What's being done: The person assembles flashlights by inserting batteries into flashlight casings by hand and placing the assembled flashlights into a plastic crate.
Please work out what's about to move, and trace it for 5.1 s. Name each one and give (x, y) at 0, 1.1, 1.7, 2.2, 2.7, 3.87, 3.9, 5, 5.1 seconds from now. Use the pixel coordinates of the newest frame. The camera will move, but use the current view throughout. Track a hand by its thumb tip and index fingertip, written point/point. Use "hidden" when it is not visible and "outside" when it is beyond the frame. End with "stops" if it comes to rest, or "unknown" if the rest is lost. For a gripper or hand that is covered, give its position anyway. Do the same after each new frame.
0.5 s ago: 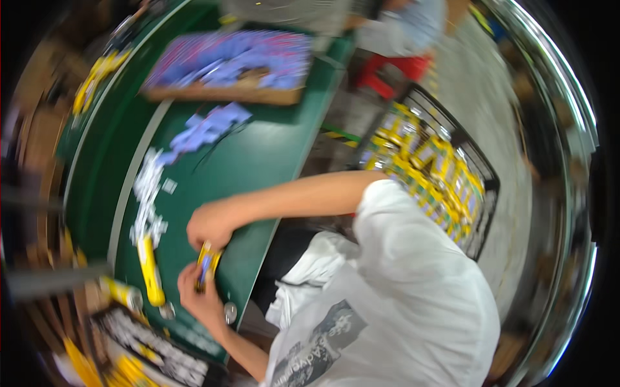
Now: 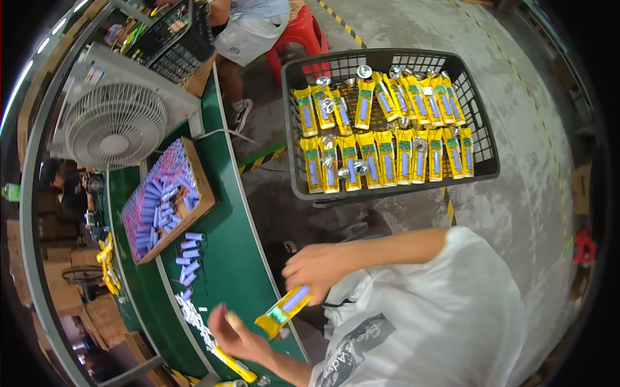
yellow flashlight casing with battery: (286, 310) (432, 111) (394, 102) (273, 155) (244, 204) (261, 211) (261, 212) (324, 156) (341, 140)
yellow flashlight casing with battery: (364, 104) (362, 98) (369, 107) (385, 96) stops
left hand: (235, 308)/(225, 304) (367, 119)/(371, 102) (370, 104)/(376, 100) (262, 168)/(275, 135) (235, 217)/(239, 182) (251, 213)/(263, 190) (251, 212)/(264, 190) (318, 152)/(335, 139) (340, 134)/(351, 124)
right hand: (315, 301)/(300, 288) (425, 117)/(422, 120) (392, 124)/(401, 117) (305, 171)/(288, 145) (265, 203)/(260, 191) (293, 209)/(276, 197) (298, 211)/(280, 197) (347, 182)/(346, 156) (356, 165)/(358, 143)

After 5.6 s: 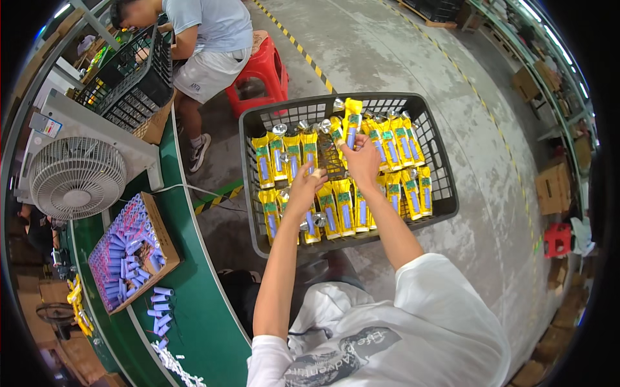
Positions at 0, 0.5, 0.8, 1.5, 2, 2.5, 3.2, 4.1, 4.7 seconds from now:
yellow flashlight casing with battery: (352, 126) (328, 142) (335, 148) (337, 146) (337, 146) (337, 146) (332, 146) (328, 146) (306, 161)
yellow flashlight casing with battery: (339, 138) (339, 138) (344, 139) (345, 148) (345, 148) (345, 148) (345, 148) (341, 145) (320, 151)
left hand: (315, 169)/(311, 161) (288, 240)/(285, 226) (287, 298)/(284, 283) (285, 325)/(280, 316) (289, 378)/(275, 368) (298, 271)/(296, 263) (339, 168)/(337, 154) (338, 168)/(330, 149) (335, 171)/(317, 153)
right hand: (337, 143)/(350, 140) (322, 165)/(340, 154) (331, 151)/(348, 145) (356, 130)/(360, 127) (205, 308)/(198, 304) (324, 121)/(333, 110) (324, 119)/(328, 113) (337, 115)/(334, 109) (318, 131)/(314, 128)

